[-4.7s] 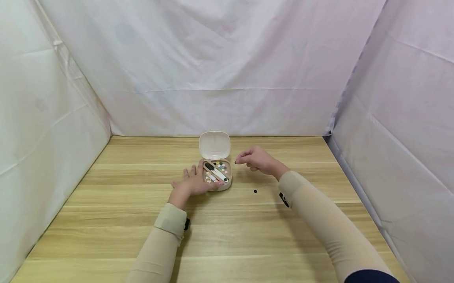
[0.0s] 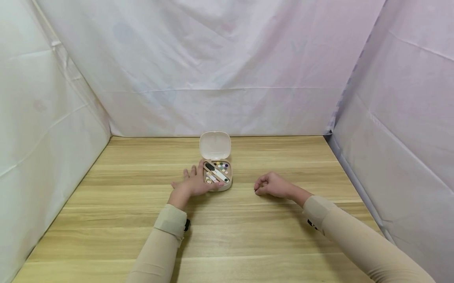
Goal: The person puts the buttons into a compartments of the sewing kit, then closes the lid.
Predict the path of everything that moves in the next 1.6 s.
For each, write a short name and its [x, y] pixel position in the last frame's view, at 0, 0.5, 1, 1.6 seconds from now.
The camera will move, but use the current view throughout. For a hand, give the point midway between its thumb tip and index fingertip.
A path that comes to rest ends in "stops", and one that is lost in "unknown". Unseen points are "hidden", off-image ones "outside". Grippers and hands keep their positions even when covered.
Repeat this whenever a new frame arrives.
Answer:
black button: [255, 191] [256, 192] [253, 179] [246, 169]
right hand: [256, 194] [256, 195] [256, 181] [248, 171]

